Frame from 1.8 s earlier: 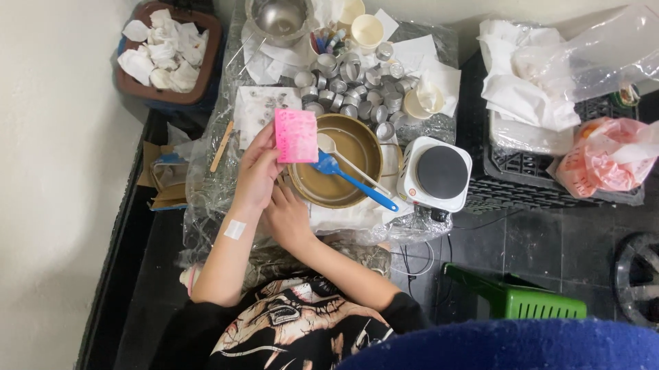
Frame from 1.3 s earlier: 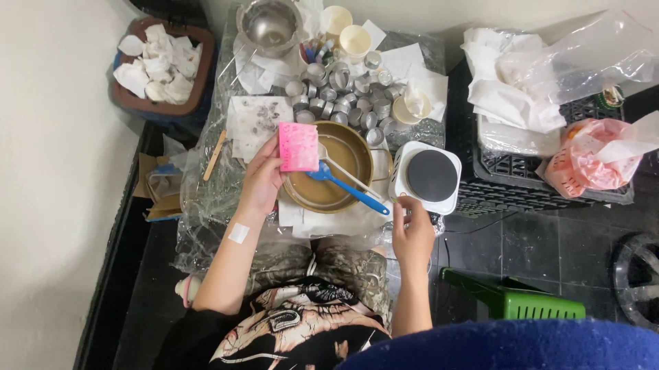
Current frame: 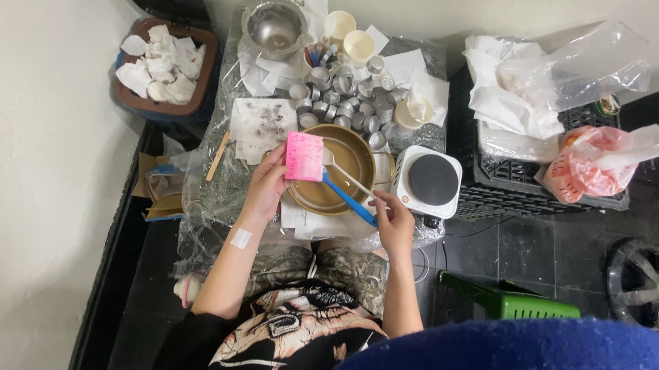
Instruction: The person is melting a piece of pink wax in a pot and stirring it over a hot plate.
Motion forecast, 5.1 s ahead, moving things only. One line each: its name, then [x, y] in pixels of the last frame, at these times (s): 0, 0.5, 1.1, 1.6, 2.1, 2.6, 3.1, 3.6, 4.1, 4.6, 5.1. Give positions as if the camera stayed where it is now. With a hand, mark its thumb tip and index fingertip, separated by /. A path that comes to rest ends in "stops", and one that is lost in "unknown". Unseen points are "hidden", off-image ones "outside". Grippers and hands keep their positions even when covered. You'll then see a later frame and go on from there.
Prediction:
pink rectangular silicone mold: [305, 156] [311, 160] [327, 169] [326, 168] [326, 169] [323, 167] [323, 163] [325, 161] [325, 157] [324, 158] [324, 150]
long white plastic spoon: [351, 179] [370, 176] [369, 172] [364, 172] [363, 172] [373, 179] [369, 181] [370, 179] [361, 179] [360, 178] [373, 184]
left hand: [286, 167]/[289, 142] [296, 168]/[297, 145] [314, 175]/[317, 154] [311, 171]/[314, 153] [311, 172]/[315, 152] [306, 172]/[310, 153] [306, 171]/[309, 149] [312, 167]/[315, 148] [317, 166]/[319, 148] [317, 165]/[320, 148] [314, 163]/[314, 142]
right hand: [376, 203]/[374, 195] [407, 204]/[403, 196] [418, 199]/[413, 192] [415, 202]/[409, 195] [415, 202]/[409, 195] [414, 202]/[411, 196] [402, 203]/[399, 196] [422, 209]/[417, 202] [410, 212]/[406, 204] [407, 210]/[404, 202] [419, 218]/[416, 211]

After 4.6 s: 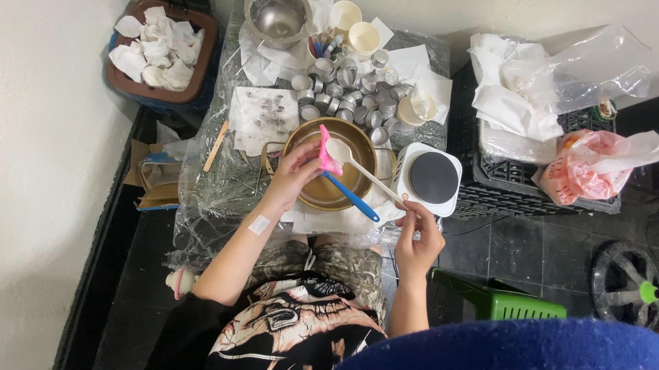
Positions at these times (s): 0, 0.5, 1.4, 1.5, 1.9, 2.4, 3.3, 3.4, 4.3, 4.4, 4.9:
pink rectangular silicone mold: [326, 153] [327, 145] [320, 144] [316, 142] [319, 140] [321, 137] [319, 137] [321, 140] [324, 141] [325, 142] [319, 147]
left hand: [319, 160]/[322, 143] [317, 159]/[317, 137] [311, 157]/[305, 131] [308, 154]/[302, 129] [316, 154]/[309, 126] [320, 152]/[314, 128] [321, 154]/[316, 130] [322, 156]/[317, 133] [313, 158]/[305, 127] [313, 160]/[305, 128] [303, 162]/[306, 132]
right hand: [410, 209]/[407, 200] [421, 217]/[418, 209] [405, 209]/[401, 203] [413, 211]/[409, 204] [425, 212]/[421, 205] [417, 208]/[413, 201] [414, 208]/[411, 201] [416, 207]/[412, 200] [405, 200]/[401, 194] [401, 199]/[396, 194] [391, 205]/[389, 198]

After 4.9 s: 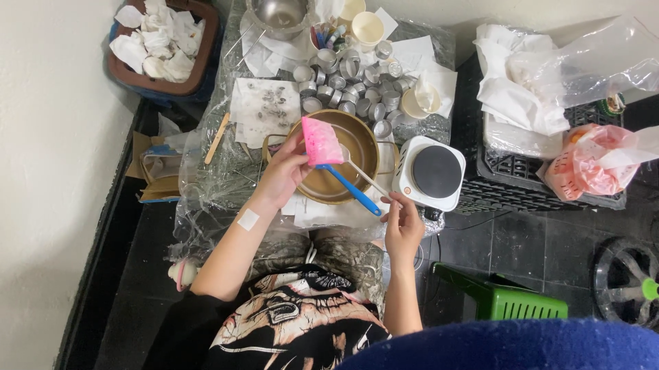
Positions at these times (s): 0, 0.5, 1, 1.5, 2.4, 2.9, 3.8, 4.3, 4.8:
pink rectangular silicone mold: [321, 142] [314, 143] [316, 150] [318, 156] [319, 159] [318, 157] [319, 156] [319, 156] [325, 157]
left hand: [305, 157]/[308, 127] [299, 161]/[306, 134] [298, 164]/[309, 144] [290, 150]/[310, 139] [295, 155]/[313, 142] [297, 152]/[314, 143] [300, 149]/[306, 142] stops
right hand: [394, 201]/[391, 195] [394, 209]/[399, 202] [384, 209]/[389, 203] [367, 144]/[360, 129] [354, 152]/[348, 148] [356, 146]/[348, 127] [341, 159]/[344, 134] [344, 159]/[345, 138] [345, 145]/[343, 135]

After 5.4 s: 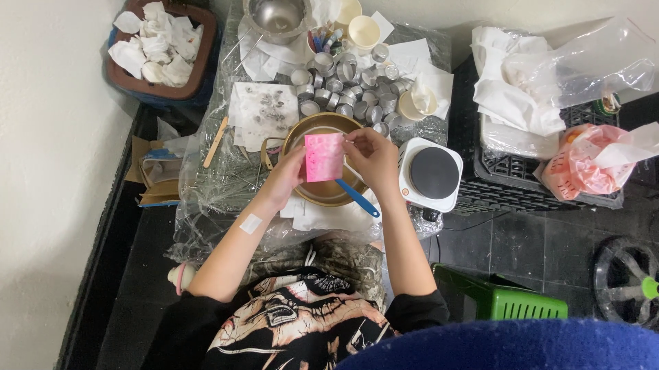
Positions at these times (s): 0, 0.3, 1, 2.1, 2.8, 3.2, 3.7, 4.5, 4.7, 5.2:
pink rectangular silicone mold: [324, 157] [320, 152] [314, 150] [318, 156] [313, 155] [311, 157] [310, 154] [305, 156] [303, 152] [309, 156]
long white plastic spoon: [358, 175] [358, 175] [358, 175] [358, 175] [358, 175] [358, 175] [358, 175] [368, 186] [372, 184] [377, 178]
left hand: [302, 148]/[318, 143] [296, 144]/[313, 140] [291, 144]/[306, 137] [295, 150]/[311, 145] [292, 153]/[304, 145] [292, 154]/[304, 144] [288, 152]/[303, 141] [271, 144]/[301, 143] [267, 144]/[301, 140] [264, 144]/[301, 143]
right hand: [346, 145]/[348, 140] [348, 146]/[351, 142] [352, 146]/[353, 141] [341, 156]/[341, 152] [340, 151]/[338, 149] [334, 153]/[335, 150] [342, 155]/[339, 150] [378, 196]/[376, 182] [381, 191]/[382, 180] [392, 183]/[391, 178]

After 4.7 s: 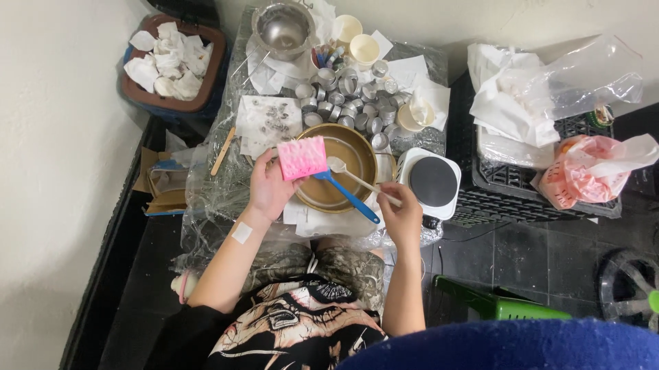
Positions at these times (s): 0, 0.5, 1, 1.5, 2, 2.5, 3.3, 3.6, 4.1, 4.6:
pink rectangular silicone mold: [303, 158] [309, 163] [306, 169] [304, 163] [313, 154] [308, 153] [309, 153] [311, 154] [318, 156] [319, 157]
long white plastic spoon: [366, 184] [370, 178] [366, 181] [368, 178] [382, 177] [370, 177] [367, 184] [375, 182] stops
left hand: [268, 150]/[300, 147] [265, 150]/[301, 150] [269, 149]/[303, 152] [278, 147]/[302, 148] [285, 146]/[305, 144] [284, 146]/[301, 144] [284, 146]/[303, 144] [286, 148]/[305, 145] [294, 148]/[312, 145] [293, 147]/[313, 145]
right hand: [379, 197]/[380, 186] [389, 189]/[389, 184] [385, 190]/[385, 185] [391, 193]/[389, 189] [411, 196]/[408, 191] [390, 196]/[388, 191] [392, 195]/[389, 191] [403, 198]/[400, 193] [412, 203]/[409, 198] [405, 203]/[403, 196]

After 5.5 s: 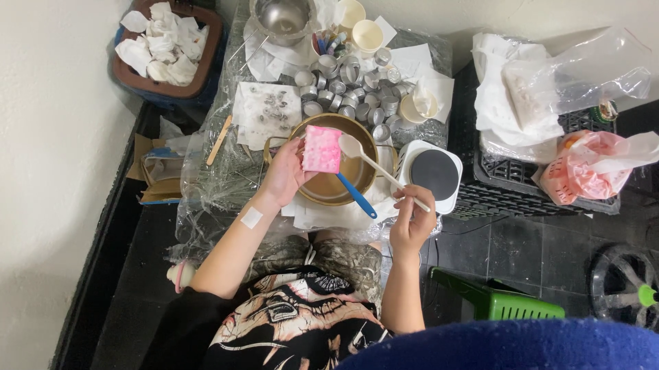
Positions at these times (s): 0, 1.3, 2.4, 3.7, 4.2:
pink rectangular silicone mold: [322, 149] [273, 139] [296, 127] [306, 128] [317, 133]
left hand: [296, 139]/[315, 137] [254, 127]/[267, 126] [284, 116]/[286, 113] [292, 119]/[298, 117] [303, 126]/[310, 121]

